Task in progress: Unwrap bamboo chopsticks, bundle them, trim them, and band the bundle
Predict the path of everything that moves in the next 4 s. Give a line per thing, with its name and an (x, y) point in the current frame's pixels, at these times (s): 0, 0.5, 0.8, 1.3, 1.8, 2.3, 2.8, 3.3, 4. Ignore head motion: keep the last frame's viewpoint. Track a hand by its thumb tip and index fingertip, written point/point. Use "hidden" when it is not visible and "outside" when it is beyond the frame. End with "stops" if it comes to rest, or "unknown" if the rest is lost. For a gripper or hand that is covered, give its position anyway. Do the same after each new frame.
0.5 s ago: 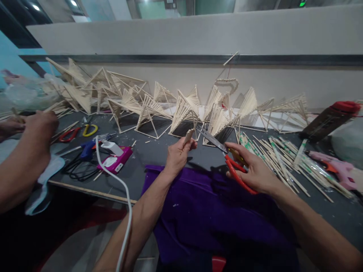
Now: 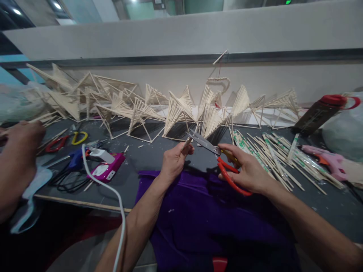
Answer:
red and yellow handled scissors: (221, 155) (221, 154) (223, 159) (228, 158) (235, 157) (229, 159) (226, 162) (224, 163) (222, 163)
bundle of bamboo chopsticks: (187, 146) (189, 147) (191, 149) (188, 143) (188, 154) (169, 166) stops
single bamboo chopstick: hidden hidden hidden hidden hidden (195, 146) (197, 143) (202, 148) (203, 151)
left hand: (190, 147)/(193, 151) (193, 150)/(196, 153) (195, 150)/(197, 155) (192, 145)/(195, 146) (189, 154)/(189, 155) (198, 143)/(198, 141) (201, 143)/(200, 149) (202, 150)/(205, 154) (202, 150)/(204, 153)
right hand: (220, 174)/(218, 147) (220, 173)/(218, 148) (222, 169)/(216, 150) (227, 165)/(219, 154) (234, 164)/(224, 151) (227, 168)/(217, 154) (221, 170)/(216, 153) stops

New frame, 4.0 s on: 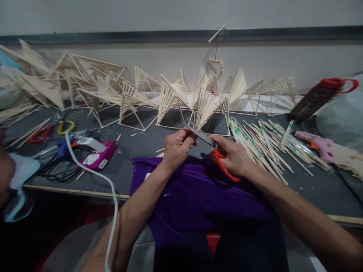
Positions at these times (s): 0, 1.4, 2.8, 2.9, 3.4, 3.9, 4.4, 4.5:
left hand: (195, 136)/(197, 140) (193, 138)/(196, 146) (196, 139)/(197, 150) (196, 140)/(197, 150) (196, 139)/(199, 142) (195, 140)/(196, 151) (197, 139)/(198, 144) (197, 139)/(198, 142)

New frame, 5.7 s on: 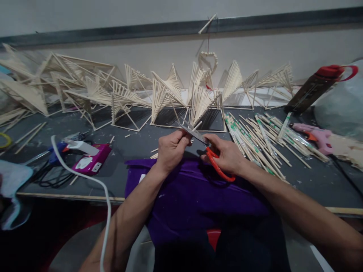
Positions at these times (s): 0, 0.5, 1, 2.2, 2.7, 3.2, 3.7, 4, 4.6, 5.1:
red and yellow handled scissors: (209, 148) (210, 150) (209, 150) (210, 148) (210, 152) (213, 145) (206, 153) (214, 152) (218, 153) (216, 154)
bundle of bamboo chopsticks: (155, 154) (155, 154) (155, 154) (155, 154) (155, 154) (155, 154) (155, 154) (155, 154) (177, 144) (166, 147)
single bamboo chopstick: (192, 131) (192, 134) (192, 132) (193, 132) (193, 135) (193, 134) (153, 116) hidden hidden hidden
left hand: (188, 137)/(191, 144) (189, 138)/(191, 150) (189, 138)/(192, 143) (191, 138)/(193, 147) (191, 141)/(192, 152) (194, 137)/(197, 138) (158, 118)/(160, 114) (170, 116)/(173, 114) (179, 146)/(177, 142) (177, 143)/(178, 144)
right hand: (204, 157)/(202, 141) (207, 156)/(202, 144) (205, 155)/(201, 141) (202, 159)/(201, 136) (205, 158)/(199, 143) (210, 149)/(205, 138) (208, 157)/(205, 142) (213, 157)/(211, 144) (217, 158)/(216, 147) (215, 159)/(215, 147)

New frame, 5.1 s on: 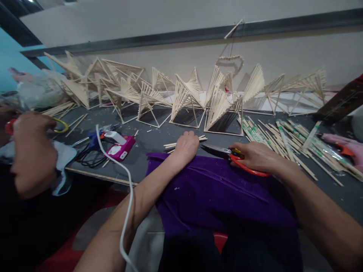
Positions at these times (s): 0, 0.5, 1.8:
red and yellow handled scissors: (231, 156) (232, 155) (234, 147)
bundle of bamboo chopsticks: (183, 144) (183, 142) (195, 130)
left hand: (194, 141)/(194, 142) (195, 141)/(195, 142) (203, 127)/(203, 126)
right hand: (231, 160)/(230, 149) (230, 161)/(229, 149) (240, 154)/(235, 139)

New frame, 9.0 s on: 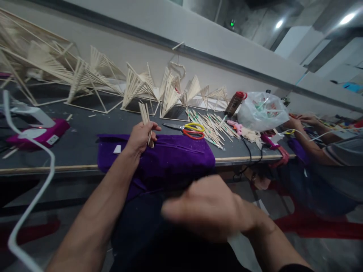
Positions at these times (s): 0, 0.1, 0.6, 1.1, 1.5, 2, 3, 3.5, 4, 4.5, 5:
red and yellow handled scissors: (188, 130) (188, 130) (184, 129) (214, 147) (221, 140) (225, 139) stops
bundle of bamboo chopsticks: (147, 125) (148, 125) (148, 125) (148, 124) (148, 125) (148, 124) (149, 124) (148, 125) (148, 124) (150, 122) (164, 110)
left hand: (155, 124)/(156, 126) (155, 124)/(156, 126) (156, 123)/(157, 126) (156, 124)/(157, 126) (155, 124)/(157, 126) (156, 124)/(157, 126) (156, 124)/(158, 126) (155, 123)/(156, 126) (156, 123)/(157, 126) (157, 122)/(160, 126) (172, 109)/(174, 115)
right hand: (181, 222)/(165, 205) (188, 157)/(183, 154) (194, 132)/(191, 126) (219, 155)/(216, 145) (225, 144)/(222, 140) (227, 144)/(227, 138) (212, 130)/(209, 130) (208, 126)/(205, 127) (203, 139)/(199, 139) (274, 99)/(275, 99) (184, 116)/(181, 117)

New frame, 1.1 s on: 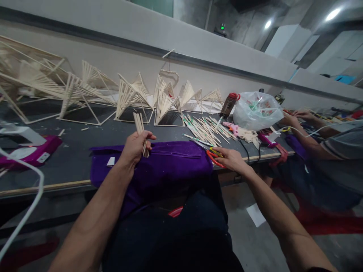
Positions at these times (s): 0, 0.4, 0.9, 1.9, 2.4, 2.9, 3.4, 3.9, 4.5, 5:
red and yellow handled scissors: (210, 152) (217, 144) (221, 142) stops
bundle of bamboo chopsticks: (141, 134) (141, 135) (141, 135) (142, 134) (142, 135) (141, 134) (143, 132) (156, 120) (140, 139) (143, 161)
left hand: (149, 133)/(151, 135) (149, 133)/(150, 135) (149, 133)/(151, 135) (150, 133)/(152, 136) (149, 133)/(150, 136) (149, 133)/(150, 135) (150, 131)/(154, 136) (164, 117)/(166, 123) (143, 144)/(143, 144) (139, 164)/(139, 163)
right hand: (217, 159)/(213, 149) (222, 148)/(219, 143) (224, 147)/(224, 141) (207, 134)/(206, 135) (204, 131)/(201, 131) (198, 145)/(194, 145) (266, 99)/(267, 98) (177, 123)/(175, 124) (173, 155)/(170, 146) (176, 160)/(172, 154)

